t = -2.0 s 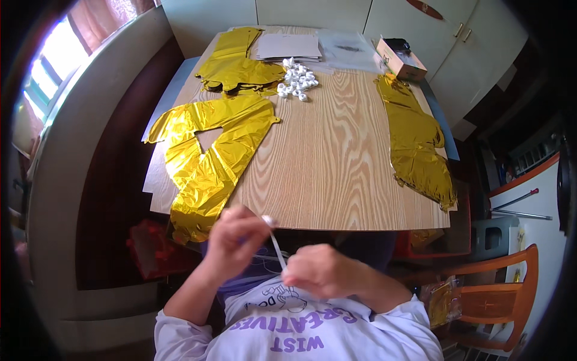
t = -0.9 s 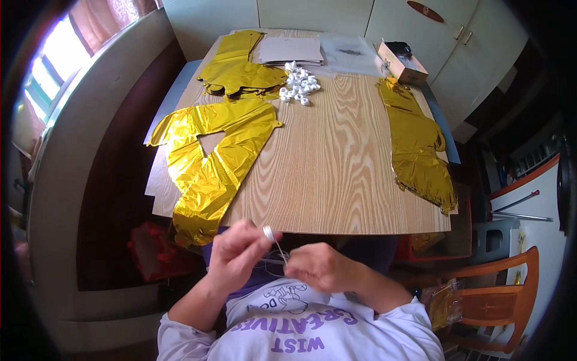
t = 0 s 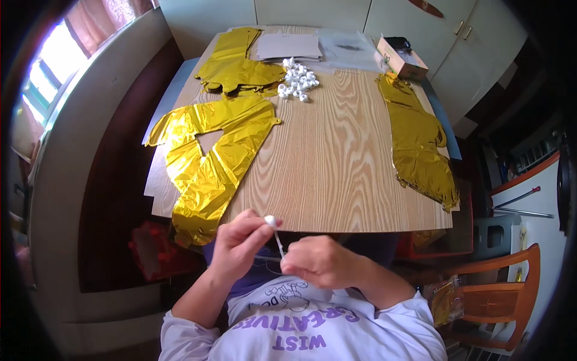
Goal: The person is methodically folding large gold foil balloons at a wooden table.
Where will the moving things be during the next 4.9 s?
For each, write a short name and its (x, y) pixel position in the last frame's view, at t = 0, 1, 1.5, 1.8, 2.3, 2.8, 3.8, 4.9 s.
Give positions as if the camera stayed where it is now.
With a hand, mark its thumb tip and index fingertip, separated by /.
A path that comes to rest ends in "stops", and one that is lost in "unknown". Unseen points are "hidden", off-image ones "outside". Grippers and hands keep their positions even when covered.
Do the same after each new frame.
white ribbon coil: (271, 222) (288, 232) (301, 261) (295, 266) (292, 242) (289, 143) hidden hidden
left hand: (274, 236)/(282, 231) (285, 245)/(295, 230) (301, 269)/(302, 264) (298, 271)/(299, 266) (288, 244)/(296, 244) (265, 190)/(274, 171) (243, 261)/(245, 253) (233, 258)/(235, 258)
right hand: (287, 265)/(291, 262) (289, 252)/(290, 246) (307, 263)/(307, 252) (302, 268)/(307, 260) (300, 246)/(300, 237) (295, 145)/(297, 146) (313, 271)/(312, 268) (329, 257)/(331, 254)

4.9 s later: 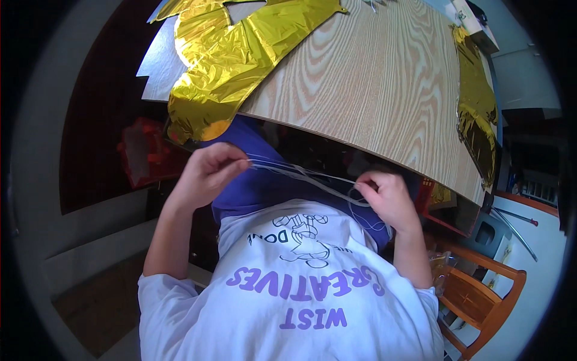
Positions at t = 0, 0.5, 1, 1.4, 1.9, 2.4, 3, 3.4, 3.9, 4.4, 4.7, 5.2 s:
white ribbon coil: (302, 171) (278, 205) (320, 208) (320, 172) (336, 240) (338, 108) (362, 81) (346, 71) (367, 66) (386, 62) (405, 72) (394, 110)
left hand: (244, 163)/(245, 163) (252, 207)/(250, 202) (276, 217)/(271, 217) (306, 172)/(320, 166) (319, 246)/(333, 249) (323, 112)/(332, 103) (342, 89)/(349, 84) (347, 94)/(365, 84) (387, 137)/(402, 126) (380, 94)/(390, 85) (395, 105)/(405, 93) (390, 118)/(401, 114)
right hand: (360, 187)/(361, 184) (348, 232)/(354, 169) (338, 203)/(334, 199) (326, 247)/(340, 245) (339, 175)/(344, 171) (348, 230)/(354, 222) (355, 111)/(358, 117) (382, 75)/(387, 79) (417, 136)/(417, 143) (394, 154)/(394, 155) (408, 142)/(410, 145) (405, 94)/(407, 103)

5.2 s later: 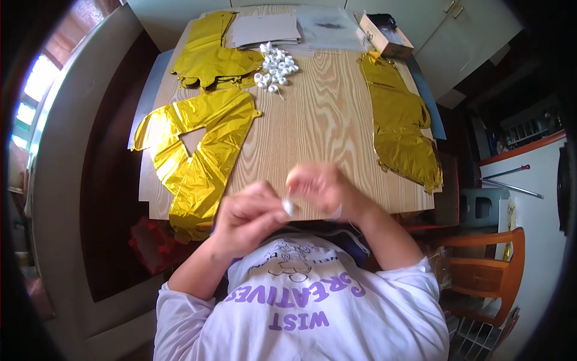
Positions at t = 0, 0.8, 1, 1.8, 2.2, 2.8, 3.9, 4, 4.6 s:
white ribbon coil: (288, 206) (291, 195) (265, 176) (271, 176) (270, 173) (268, 171) (273, 178) (280, 179) (284, 184)
left hand: (287, 212)/(293, 206) (281, 200)/(286, 193) (268, 188)/(274, 182) (270, 184)/(280, 178) (268, 180)/(277, 175) (265, 179)/(274, 173) (266, 183)/(272, 183) (272, 186)/(278, 184) (279, 184)/(286, 179)
right hand: (290, 194)/(297, 196) (281, 188)/(287, 190) (278, 204)/(284, 205) (283, 183)/(286, 187) (281, 202)/(288, 203) (278, 194)/(284, 196) (308, 181)/(306, 173) (297, 183)/(292, 171) (287, 187)/(291, 182)

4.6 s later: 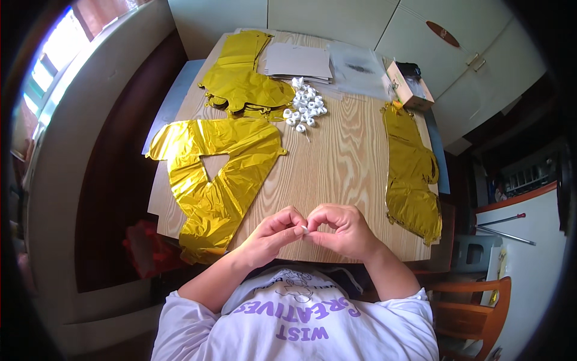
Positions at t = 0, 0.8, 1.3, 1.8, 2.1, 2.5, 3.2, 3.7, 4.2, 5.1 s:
white ribbon coil: (305, 230) (326, 127) hidden hidden hidden hidden hidden hidden hidden hidden
gold foil letter A balloon: (230, 180) (230, 180) (230, 180) (222, 185) (224, 187) (221, 190) (232, 175) (216, 173) (218, 156) (174, 178)
left hand: (301, 230)/(307, 225) outside outside (219, 229)/(210, 223) (220, 225)/(216, 222) (211, 209)/(208, 208) (233, 213)/(228, 198) (197, 170)/(199, 171) (210, 162)/(193, 135) (134, 151)/(137, 150)
right hand: (307, 233)/(312, 230) (327, 129)/(328, 125) (253, 217)/(251, 197) (239, 211)/(240, 190) (240, 230)/(235, 218) (235, 221)/(232, 186) (235, 197)/(250, 180) (237, 209)/(243, 176) (238, 180)/(252, 148) (239, 178)/(255, 137)

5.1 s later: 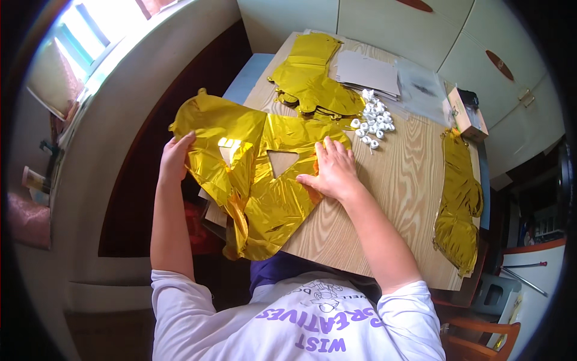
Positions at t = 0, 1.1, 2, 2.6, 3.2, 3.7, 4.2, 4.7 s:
gold foil letter A balloon: (233, 167) (274, 229) (359, 183) (365, 198) (352, 215) stops
long gold foil balloon: (460, 200) (460, 200) (460, 200) (460, 200) (446, 200) (483, 216) (516, 297) (412, 195)
left hand: (192, 133)/(195, 132) (271, 327)/(294, 316) (288, 192)/(291, 175) (328, 209)/(343, 199) (436, 175)/(440, 168) (455, 207)/(459, 179) (447, 223)/(454, 193) (382, 190)/(389, 175)
right hand: (300, 179)/(321, 141) (312, 285)/(302, 210) (411, 175)/(424, 170) (424, 183)/(427, 182) (446, 169)/(449, 171) (510, 210)/(507, 201) (533, 279)/(533, 272) (438, 162)/(434, 167)

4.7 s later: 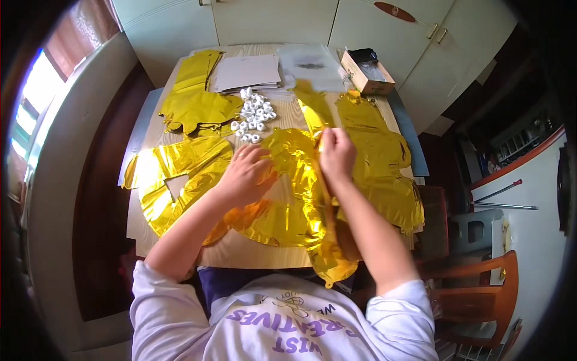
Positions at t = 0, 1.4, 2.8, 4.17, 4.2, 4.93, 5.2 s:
long gold foil balloon: (316, 171) (305, 153) stops
gold foil letter balloon: (197, 99) (193, 98) (193, 98) (89, 60) (100, 53) (291, 209) (334, 231)
left hand: (274, 179)/(277, 162) (192, 130)/(188, 127) (193, 127)/(186, 126) (66, 82)/(65, 83) (76, 82)/(74, 80) (292, 285)/(307, 271) (275, 210)/(286, 182)
right hand: (327, 129)/(328, 136) (270, 163)/(270, 159) (206, 131)/(204, 128) (209, 121)/(211, 112) (210, 118)/(214, 107) (344, 245)/(341, 235) (372, 243)/(368, 233)

